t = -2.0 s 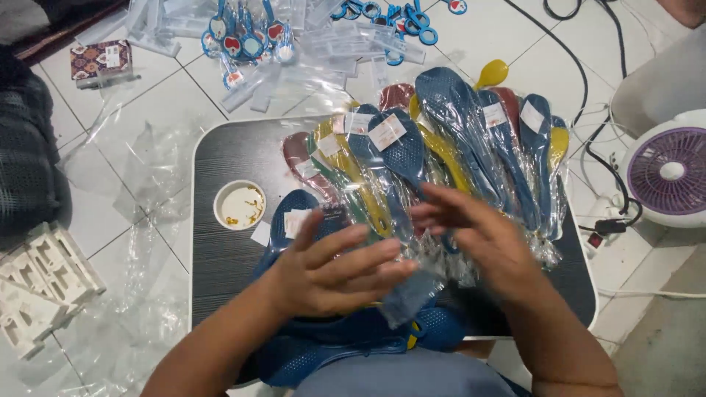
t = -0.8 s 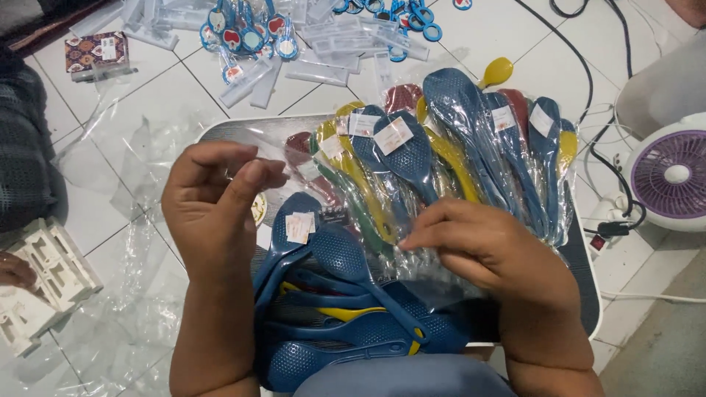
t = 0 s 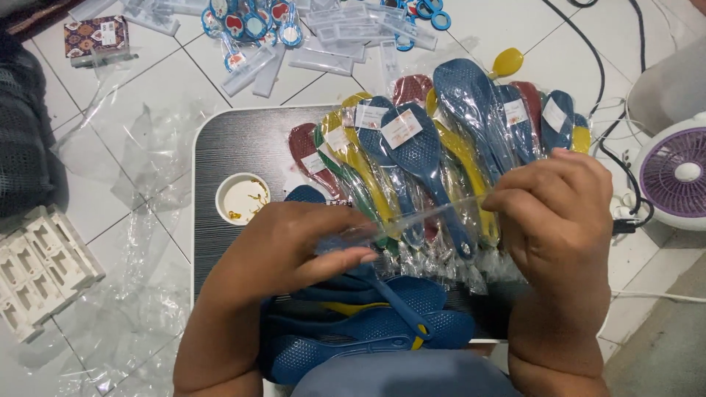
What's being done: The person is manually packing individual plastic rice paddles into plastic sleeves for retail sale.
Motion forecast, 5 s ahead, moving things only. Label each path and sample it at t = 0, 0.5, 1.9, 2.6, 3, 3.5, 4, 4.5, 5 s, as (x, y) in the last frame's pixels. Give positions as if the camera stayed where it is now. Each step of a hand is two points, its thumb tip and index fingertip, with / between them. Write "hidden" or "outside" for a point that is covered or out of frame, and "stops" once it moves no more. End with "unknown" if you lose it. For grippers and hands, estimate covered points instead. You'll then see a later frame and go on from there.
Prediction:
clear plastic sleeve: (408, 221) (193, 124) (269, 144) (342, 182) (179, 117) (170, 137) (173, 130) (182, 123) (172, 130)
blue rice paddle: (377, 285) (362, 270) (420, 230) (442, 181) (336, 161) (340, 169) (349, 175) (351, 181) (440, 160)
left hand: (369, 254)/(368, 232) (242, 151)/(234, 128) (289, 142)/(284, 131) (329, 158)/(336, 164) (261, 141)/(273, 129) (277, 160)/(286, 141) (289, 168)/(297, 152) (287, 165)/(301, 151) (251, 128)/(255, 123)
right hand: (492, 186)/(488, 210) (372, 294)/(381, 283) (430, 247)/(437, 219) (460, 165)/(436, 171) (451, 202)/(411, 177) (406, 222)/(397, 188) (409, 213)/(399, 197) (415, 230)/(399, 205) (491, 211)/(491, 166)

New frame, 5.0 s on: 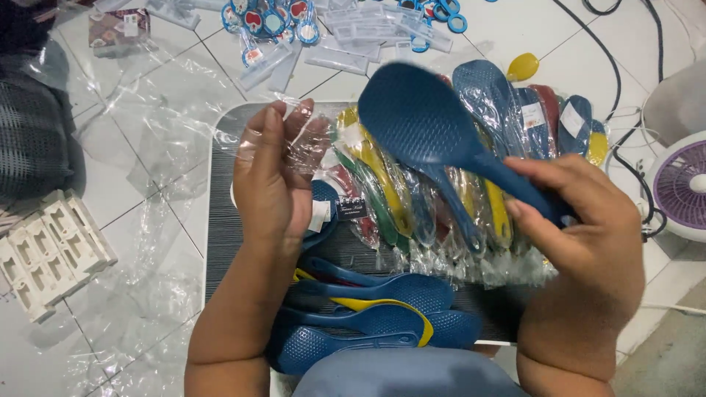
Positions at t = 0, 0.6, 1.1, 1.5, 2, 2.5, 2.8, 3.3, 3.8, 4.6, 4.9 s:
clear plastic sleeve: (199, 116) (187, 115) (179, 115) (191, 112) (195, 98) (282, 97) (313, 104) (326, 104) (328, 104) (229, 117) (287, 116)
blue rice paddle: (463, 152) (431, 176) (411, 182) (403, 182) (371, 171) (388, 236) (390, 244) (387, 252) (395, 247) (460, 191) (442, 197)
left hand: (273, 118)/(278, 113) (267, 119)/(279, 106) (299, 126)/(287, 107) (313, 130)/(308, 110) (327, 140)/(315, 122) (323, 150)/(374, 131) (336, 153)/(385, 135) (339, 150)/(390, 141) (350, 156)/(391, 142) (292, 148)/(341, 125) (341, 166)/(389, 145)
right hand: (506, 209)/(509, 164) (482, 223)/(476, 181) (467, 229)/(455, 187) (462, 222)/(448, 184) (423, 223)/(414, 180) (422, 237)/(410, 190) (409, 231)/(396, 195) (414, 239)/(413, 223) (401, 241)/(410, 211) (434, 219)/(443, 188) (411, 220)/(431, 192)

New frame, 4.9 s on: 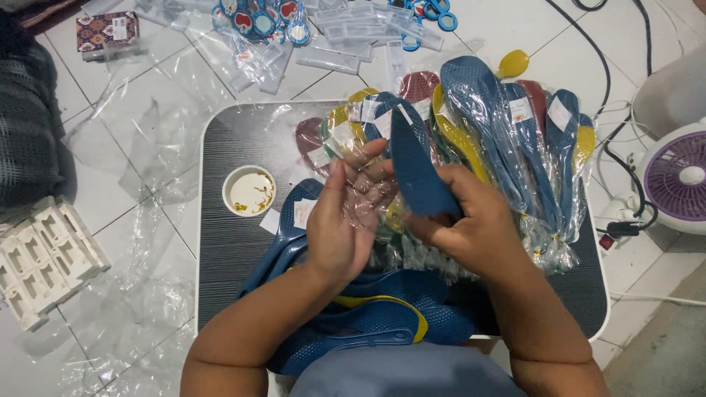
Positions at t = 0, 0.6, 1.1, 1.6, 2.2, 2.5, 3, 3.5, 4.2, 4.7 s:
clear plastic sleeve: (276, 116) (298, 117) (224, 133) (183, 150) (195, 139) (207, 129) (246, 106) (258, 107) (296, 99) (308, 100)
blue rice paddle: (432, 193) (430, 233) (453, 174) (445, 175) (422, 184) (404, 197) (383, 203) (378, 205) (384, 211) (393, 216)
left hand: (331, 165)/(379, 142) (344, 164)/(386, 144) (276, 140)/(306, 104) (278, 145)/(296, 107) (324, 147)/(317, 109) (325, 148)/(341, 120) (314, 157)/(363, 130) (288, 147)/(337, 109) (324, 161)/(369, 132) (343, 165)/(391, 141)
right hand: (403, 217)/(422, 188) (417, 208)/(419, 198) (466, 203)/(465, 151) (451, 197)/(457, 155) (432, 208)/(436, 168) (409, 219)/(406, 172) (387, 226)/(392, 182) (384, 231)/(384, 185) (398, 220)/(407, 176) (407, 204)/(411, 179)

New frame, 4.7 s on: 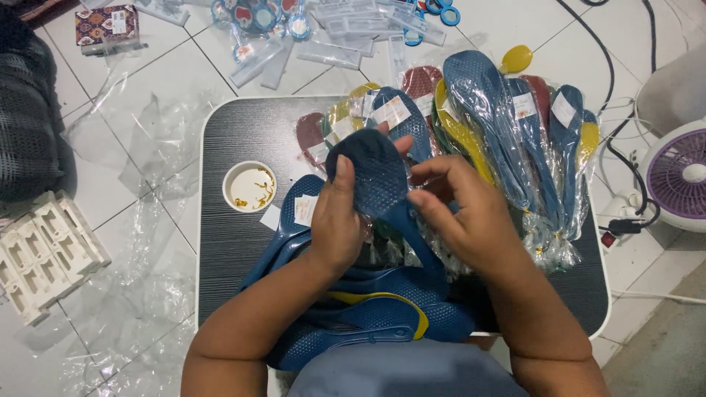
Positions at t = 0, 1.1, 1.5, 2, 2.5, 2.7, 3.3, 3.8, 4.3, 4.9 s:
clear plastic sleeve: (309, 94) (291, 92) (221, 93) (203, 95) (182, 90) (180, 102) (181, 101) (172, 107) (201, 95) (310, 100)
blue rice paddle: (395, 212) (380, 202) (375, 197) (393, 206) (436, 185) (421, 189) (424, 181) (413, 183) (380, 197) (379, 210)
left hand: (344, 160)/(393, 136) (320, 151)/(368, 131) (266, 129)/(301, 108) (245, 112)/(271, 94) (224, 113)/(251, 86) (220, 115)/(247, 84) (225, 116)/(252, 84) (238, 122)/(255, 90) (293, 134)/(290, 102) (350, 151)/(362, 154)
right hand: (409, 200)/(413, 175) (387, 238)/(389, 200) (401, 237)/(391, 197) (420, 236)/(401, 210) (460, 224)/(454, 185) (445, 225)/(435, 187) (442, 212)/(435, 175) (430, 218)/(419, 185) (396, 226)/(386, 194) (407, 199)/(406, 175)

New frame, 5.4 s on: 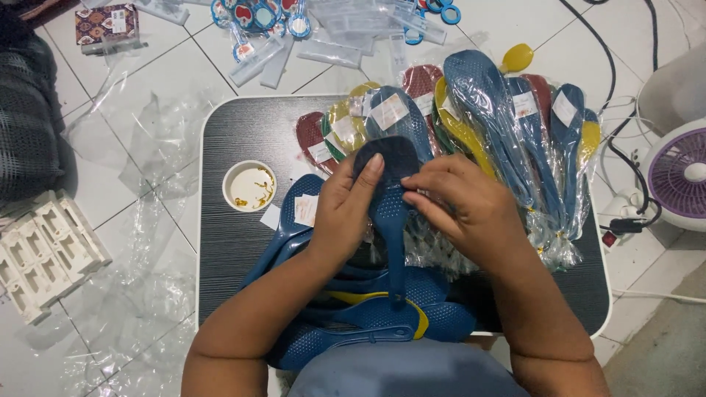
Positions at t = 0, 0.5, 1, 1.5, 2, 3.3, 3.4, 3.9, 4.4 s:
clear plastic sleeve: (370, 121) (381, 120) (383, 130) (364, 138) (315, 111) (161, 82) (165, 85) (267, 80) (325, 110)
blue rice paddle: (392, 218) (388, 203) (394, 211) (377, 233) (371, 235) (268, 186) (271, 188) (330, 203) (373, 228)
small black label card: (341, 204) (341, 204) (341, 204) (341, 204) (341, 204) (341, 204) (338, 202) (338, 207) (341, 224)
left hand: (372, 158)/(393, 159) (379, 163)/(399, 156) (389, 176)/(406, 150) (338, 161)/(392, 140) (318, 147)/(375, 123) (132, 103)/(225, 60) (134, 103)/(227, 59) (245, 109)/(325, 93) (306, 135)/(379, 122)
right hand: (409, 195)/(406, 185) (424, 193)/(420, 173) (410, 200)/(412, 212) (391, 217)/(389, 215) (384, 228)/(390, 244) (361, 245)/(344, 227) (370, 244)/(340, 225) (395, 222)/(383, 187) (388, 241)/(382, 232)

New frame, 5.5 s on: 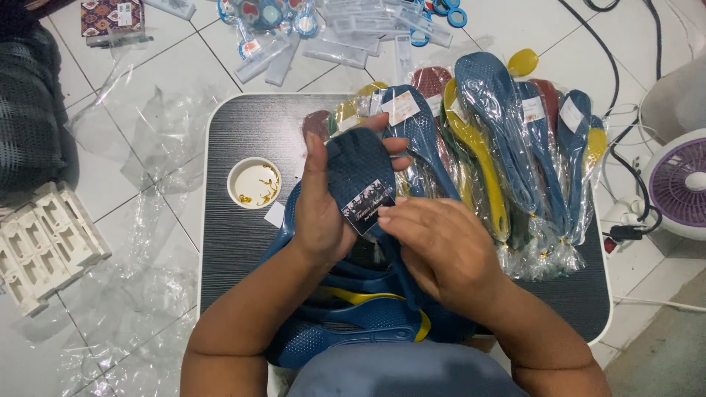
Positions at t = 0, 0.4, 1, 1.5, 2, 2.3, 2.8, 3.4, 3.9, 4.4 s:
clear plastic sleeve: (336, 110) (337, 112) (347, 122) (355, 124) (349, 122) (353, 125) (351, 138) (340, 138) (362, 155) (378, 156)
blue rice paddle: (381, 229) (381, 228) (386, 230) (387, 226) (382, 226) (382, 224) (388, 227) (372, 205) (367, 158) (371, 145)
small black label card: (368, 206) (368, 199) (364, 190) (368, 188) (367, 200) (368, 191) (362, 176) (337, 145) (336, 106) (340, 98)
left hand: (311, 137)/(384, 121) (311, 139)/(386, 124) (321, 143)/(392, 128) (329, 146)/(398, 131) (321, 145)/(388, 129) (324, 148)/(391, 131) (326, 140)/(394, 130) (300, 128)/(372, 115) (369, 167)/(411, 150) (404, 198)/(436, 176)
right hand: (398, 238)/(384, 222) (401, 230)/(381, 210) (398, 230)/(379, 208) (401, 230)/(372, 210) (409, 244)/(384, 210) (398, 247)/(373, 212) (392, 256)/(379, 216) (412, 320)/(388, 255) (412, 283)/(416, 228) (416, 235)/(421, 207)

